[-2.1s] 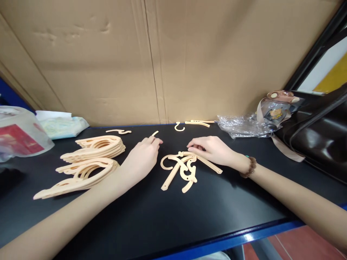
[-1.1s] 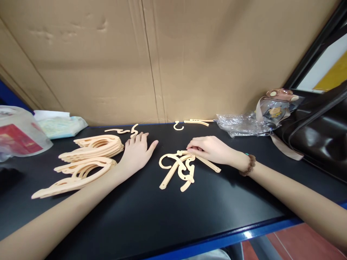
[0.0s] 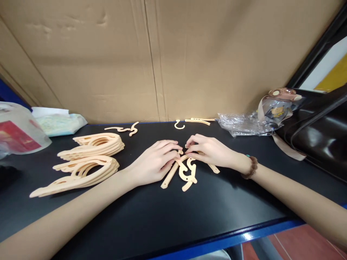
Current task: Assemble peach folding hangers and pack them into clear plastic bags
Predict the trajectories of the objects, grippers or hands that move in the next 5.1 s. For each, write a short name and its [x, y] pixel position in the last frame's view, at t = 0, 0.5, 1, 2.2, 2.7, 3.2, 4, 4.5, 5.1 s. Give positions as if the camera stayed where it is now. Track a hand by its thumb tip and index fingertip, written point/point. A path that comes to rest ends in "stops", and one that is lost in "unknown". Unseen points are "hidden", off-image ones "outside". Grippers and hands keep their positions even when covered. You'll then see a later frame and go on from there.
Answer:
peach notched hanger end piece: [182, 169] [186, 162] [170, 138] [168, 145] stops
peach hanger hook: [167, 156] [167, 156] [167, 156] [178, 150] [191, 127] [190, 133] [191, 133] [189, 140] [192, 142]
peach hanger arm: [171, 175] [171, 175] [171, 175] [171, 175] [175, 170] [170, 156] [157, 160] stops
left hand: [175, 160]/[181, 161] [171, 155]/[180, 153] [160, 143]/[166, 138] [175, 155]/[176, 151] [171, 161]/[189, 162] [170, 158]/[173, 156] [177, 159]/[175, 164] [184, 168]/[171, 171] [183, 166]/[175, 171]
right hand: [189, 156]/[188, 156] [190, 152]/[188, 155] [187, 152]/[189, 153] [186, 151]/[188, 153] [194, 137]/[197, 139] [191, 141]/[195, 142] [186, 152]/[187, 153] [184, 161]/[187, 155] [184, 161]/[185, 154]

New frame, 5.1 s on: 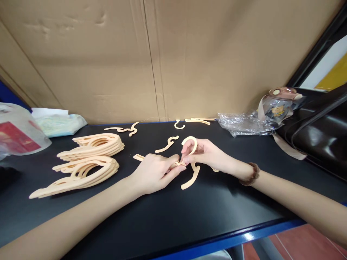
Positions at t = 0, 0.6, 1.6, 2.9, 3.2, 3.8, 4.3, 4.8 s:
peach hanger hook: [191, 142] [190, 143] [193, 137] [186, 140] stops
peach hanger arm: [156, 161] [155, 161] [157, 153] [165, 154] [164, 153] [166, 153] stops
left hand: [183, 166]/[175, 171] [181, 166]/[175, 169] [176, 156]/[178, 155] [177, 157]/[180, 158] [179, 159]/[179, 162] [178, 158]/[182, 159] [179, 158]/[181, 161] [176, 158]/[180, 160]
right hand: [183, 161]/[184, 154] [181, 162]/[189, 155] [185, 145]/[185, 128] [185, 150]/[184, 151] [185, 152]/[185, 152] stops

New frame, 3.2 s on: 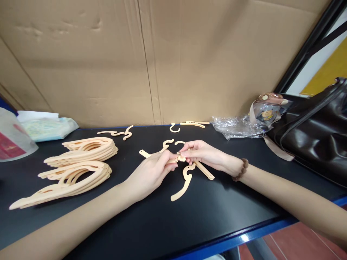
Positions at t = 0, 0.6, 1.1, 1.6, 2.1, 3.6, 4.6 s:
peach hanger hook: [181, 144] [180, 145] [180, 145] [179, 145] [179, 144] [174, 142] [162, 138]
peach hanger arm: [159, 157] [161, 158] [160, 158] [162, 157] [160, 157] [149, 160] [145, 174]
peach hanger arm: [203, 168] [203, 168] [203, 168] [203, 168] [203, 168] [203, 168] [192, 149]
left hand: [174, 163]/[174, 166] [173, 162]/[178, 163] [174, 161]/[176, 165] [172, 162]/[175, 164] [173, 163]/[176, 163] [169, 157]/[168, 152] [169, 155]/[171, 157]
right hand: [180, 155]/[180, 156] [180, 157]/[180, 157] [180, 159]/[180, 160] [180, 158]/[179, 158] [180, 157]/[180, 154] [182, 150]/[179, 140] [192, 147]/[189, 153]

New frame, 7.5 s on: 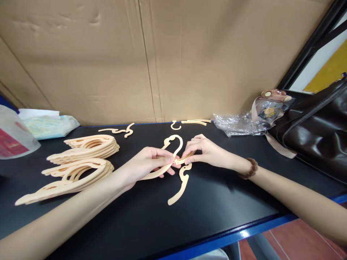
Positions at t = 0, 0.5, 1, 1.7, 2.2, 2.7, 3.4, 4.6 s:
peach hanger hook: [177, 139] [175, 141] [173, 138] [180, 131] [189, 136] [191, 136] [191, 136] [186, 136]
peach hanger arm: [159, 172] [159, 172] [159, 168] [166, 158] [177, 153] [180, 154] [180, 155] [181, 160]
peach hanger arm: [188, 160] [187, 161] [185, 158] [192, 147] [200, 145] [201, 147] [201, 148] [213, 148]
left hand: [179, 157]/[182, 162] [178, 160]/[179, 163] [175, 153]/[177, 158] [172, 145]/[179, 150] [170, 148]/[177, 152] [171, 153]/[176, 153] [171, 153]/[175, 155] [177, 153]/[182, 154]
right hand: [183, 163]/[182, 162] [182, 163]/[183, 165] [182, 159]/[181, 162] [188, 146]/[194, 151] [199, 144]/[205, 147] [202, 145]/[207, 148] [202, 146]/[207, 149] [193, 152]/[183, 154]

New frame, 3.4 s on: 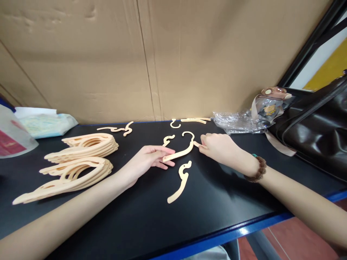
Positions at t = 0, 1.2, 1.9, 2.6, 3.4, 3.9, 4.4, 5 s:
peach hanger hook: [190, 134] [185, 135] [187, 134] [193, 134] [194, 132] [198, 130] [193, 138] [193, 139]
peach hanger arm: [179, 154] [180, 159] [182, 146] [185, 153] [185, 156] [185, 159] stops
peach hanger arm: [201, 146] [213, 146] [218, 145] [220, 146] [220, 147] [221, 148] [214, 143] [214, 144]
peach notched hanger end piece: [182, 183] [182, 183] [182, 184] [167, 153] [167, 163] [168, 165] [167, 167] [169, 168]
left hand: [170, 151]/[175, 153] [176, 151]/[181, 153] [194, 199]/[192, 174] [173, 153]/[161, 164] [180, 168]/[163, 171] [176, 166]/[164, 173] [175, 167]/[165, 171] [176, 168]/[176, 160]
right hand: [201, 144]/[206, 147] [193, 151]/[182, 153] [188, 147]/[182, 146] [183, 159]/[182, 155] [182, 164]/[183, 160] [180, 166]/[182, 163] [179, 167]/[178, 165] [178, 170]/[183, 169]

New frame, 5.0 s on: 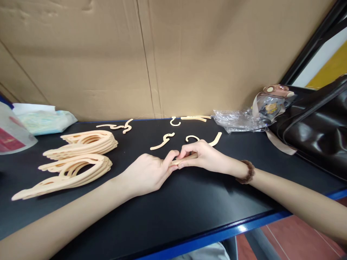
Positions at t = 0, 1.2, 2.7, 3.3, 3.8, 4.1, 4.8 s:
peach notched hanger end piece: [164, 142] [164, 142] [164, 142] [164, 142] [164, 137] [176, 141] [214, 145]
peach hanger hook: [193, 136] [199, 135] [195, 140] [180, 160] [180, 160] [180, 160] [165, 155]
peach hanger arm: [185, 159] [182, 157] [182, 160] [161, 170] [162, 171] [162, 171] [150, 162]
peach hanger arm: [214, 142] [219, 143] [205, 154] [193, 174] [193, 174] [193, 174] [187, 165]
peach notched hanger end piece: [169, 165] [154, 148] [160, 153] [160, 152] [159, 150] [157, 147] [150, 140]
left hand: [175, 166]/[175, 157] [164, 158]/[168, 157] [171, 163]/[178, 157] [159, 149]/[166, 153] [165, 149]/[167, 142] [172, 161]/[179, 147] [175, 160]/[175, 151]
right hand: [177, 168]/[182, 166] [179, 162]/[182, 159] [192, 136]/[194, 142] [185, 148]/[184, 150] [184, 147]/[180, 145] [184, 148]/[179, 143] [209, 132]/[205, 135]

